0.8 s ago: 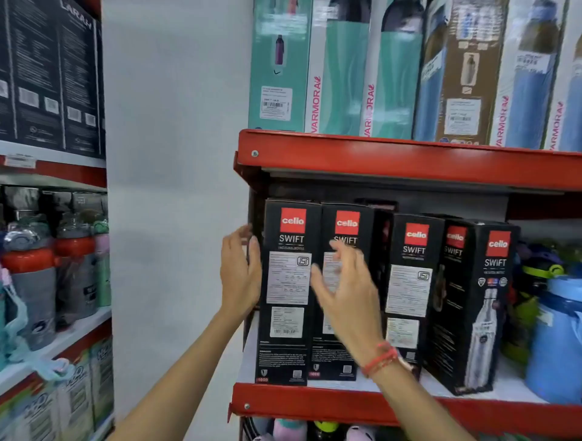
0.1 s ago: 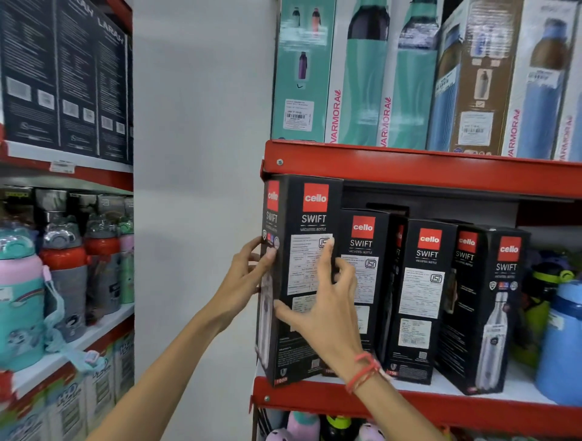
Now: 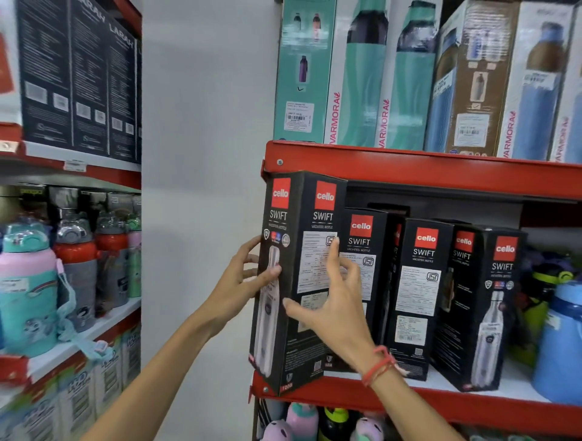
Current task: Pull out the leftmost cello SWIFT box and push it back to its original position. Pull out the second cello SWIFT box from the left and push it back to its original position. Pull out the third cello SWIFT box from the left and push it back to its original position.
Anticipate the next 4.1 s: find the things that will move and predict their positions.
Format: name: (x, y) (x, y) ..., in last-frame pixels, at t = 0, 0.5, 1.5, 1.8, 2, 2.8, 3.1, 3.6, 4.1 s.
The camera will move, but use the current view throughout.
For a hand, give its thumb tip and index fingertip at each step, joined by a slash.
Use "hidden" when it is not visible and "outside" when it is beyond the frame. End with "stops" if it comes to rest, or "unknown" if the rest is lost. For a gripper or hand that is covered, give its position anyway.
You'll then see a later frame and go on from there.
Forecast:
black cello SWIFT bottle box: (361, 286) (361, 286) (355, 287) (376, 283) (385, 293) (362, 290) stops
black cello SWIFT bottle box: (417, 298) (417, 298) (417, 298) (417, 298) (417, 298) (417, 298) (417, 298) (428, 295) (463, 311)
left hand: (281, 265)/(265, 233) (293, 298)/(269, 247) (297, 288)/(274, 254) (338, 288)/(315, 251) (365, 301)/(337, 251) (365, 297)/(333, 253) (359, 294)/(330, 256) (372, 286)/(346, 253) (480, 359)/(430, 268)
right hand: (282, 299)/(338, 234) (300, 293)/(321, 231) (323, 295)/(376, 258) (346, 293)/(409, 244) (371, 305)/(424, 241) (370, 293)/(382, 245) (368, 285)/(383, 250) (403, 298)/(461, 252) (497, 331)/(526, 246)

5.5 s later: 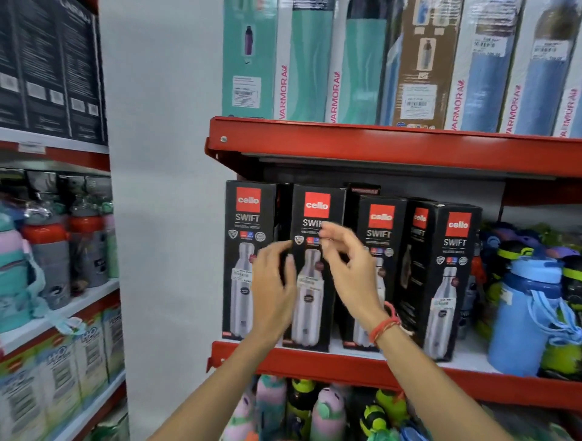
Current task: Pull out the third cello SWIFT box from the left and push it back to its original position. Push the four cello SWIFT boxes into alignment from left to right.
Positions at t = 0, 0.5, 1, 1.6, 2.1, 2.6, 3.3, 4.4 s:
black cello SWIFT bottle box: (376, 272) (376, 272) (376, 272) (376, 272) (376, 272) (376, 272) (384, 277) (391, 279)
left hand: (290, 256)/(291, 242) (214, 283)/(227, 266) (212, 296)/(220, 272) (293, 297)/(284, 279) (282, 303)/(288, 284) (385, 303)/(360, 283) (363, 316)/(358, 299) (451, 330)/(423, 310)
right hand: (326, 245)/(322, 226) (244, 289)/(271, 266) (244, 302)/(271, 274) (324, 297)/(341, 277) (332, 304)/(345, 280) (395, 303)/(402, 286) (400, 322)/(407, 297) (463, 328)/(470, 303)

